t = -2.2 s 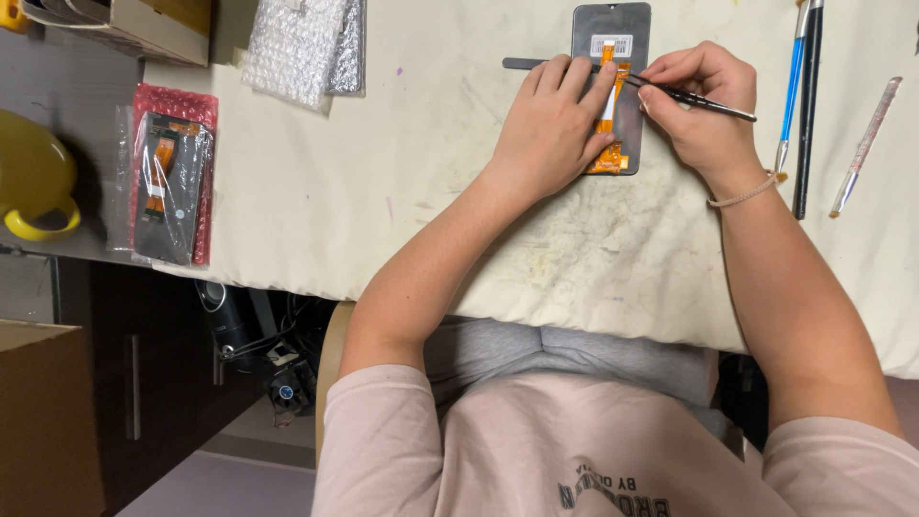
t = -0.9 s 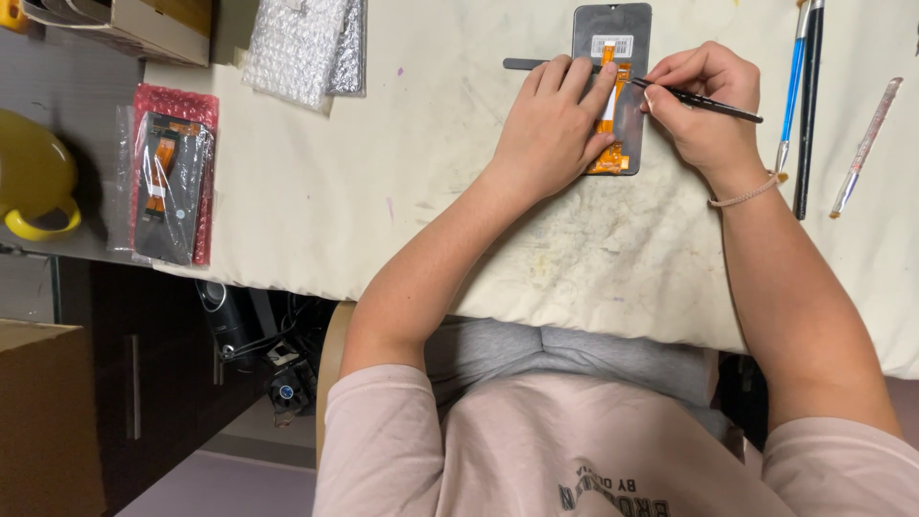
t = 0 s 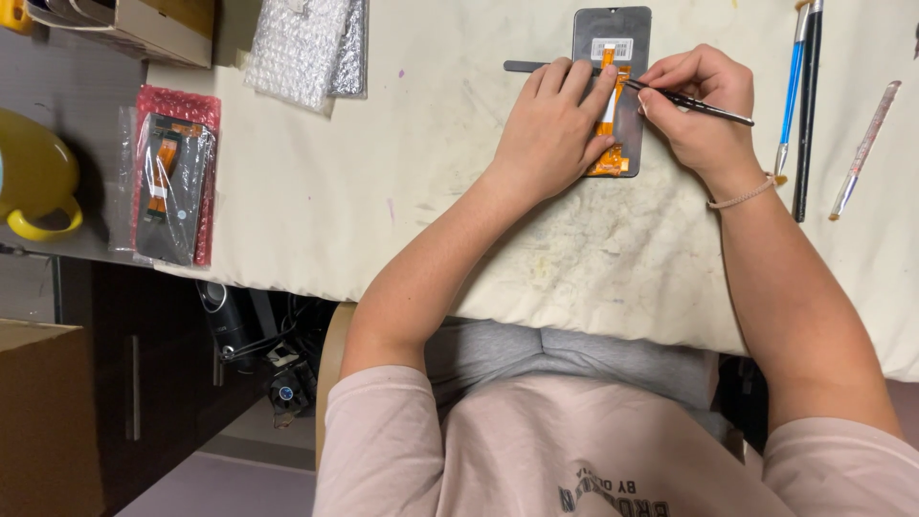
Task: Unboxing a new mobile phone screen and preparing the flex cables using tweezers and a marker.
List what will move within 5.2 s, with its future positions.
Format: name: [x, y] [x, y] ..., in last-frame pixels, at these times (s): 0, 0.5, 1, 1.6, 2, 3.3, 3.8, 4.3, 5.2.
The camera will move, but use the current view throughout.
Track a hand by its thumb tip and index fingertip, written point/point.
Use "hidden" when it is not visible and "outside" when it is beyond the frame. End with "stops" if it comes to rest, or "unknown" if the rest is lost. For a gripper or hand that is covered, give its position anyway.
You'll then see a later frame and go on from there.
black curved-tip tweezers: [689, 103] [691, 102] [695, 102] [704, 63] [690, 51] hidden hidden [684, 69] [702, 85]
dark gray straight tweezers: [561, 70] [561, 71] [562, 70] [562, 72] [561, 68] [574, 71] [575, 69] [546, 65] [543, 88]
left hand: [615, 138]/[611, 67] [616, 140]/[611, 67] [616, 139]/[611, 68] [617, 141]/[609, 68] [619, 142]/[600, 71] [574, 75]/[584, 67] [578, 72]/[581, 77] [556, 71]/[557, 78] [578, 116]/[577, 83]
right hand: [644, 90]/[661, 91] [647, 92]/[662, 91] [652, 89]/[667, 90] [654, 44]/[672, 49] [640, 42]/[643, 53] unknown

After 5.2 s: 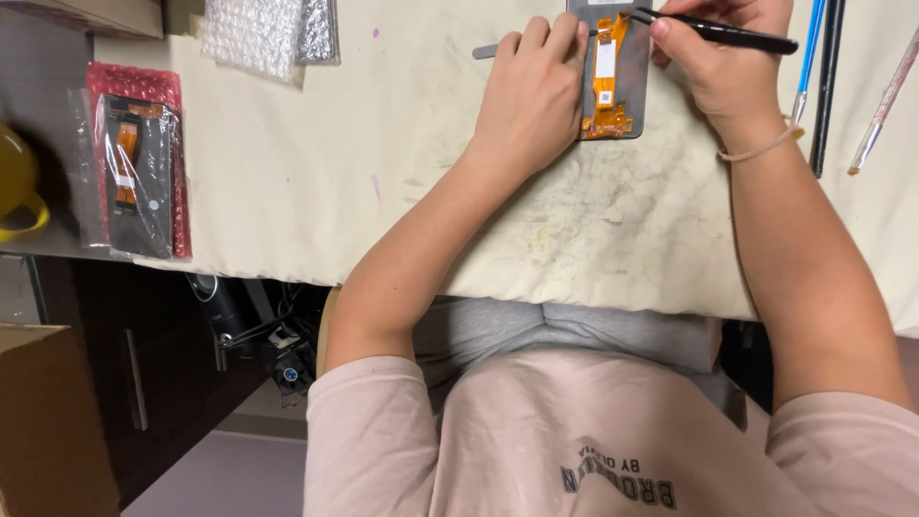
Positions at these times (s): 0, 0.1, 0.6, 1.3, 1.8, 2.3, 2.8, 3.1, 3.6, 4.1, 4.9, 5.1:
black curved-tip tweezers: [712, 30] [701, 40] [687, 46] [692, 45] [692, 46] [690, 47] [690, 49] [688, 49] stops
left hand: [574, 73]/[572, 36] [584, 84]/[577, 36] [579, 110]/[587, 35] [609, 112]/[586, 25] stops
right hand: [650, 19]/[666, 22] [647, 22]/[661, 25] [636, 35]/[649, 38] [637, 33]/[649, 31] [635, 34]/[647, 39] [632, 37]/[645, 38] [634, 40]/[650, 36] [633, 43]/[651, 39] [634, 42]/[650, 40] stops

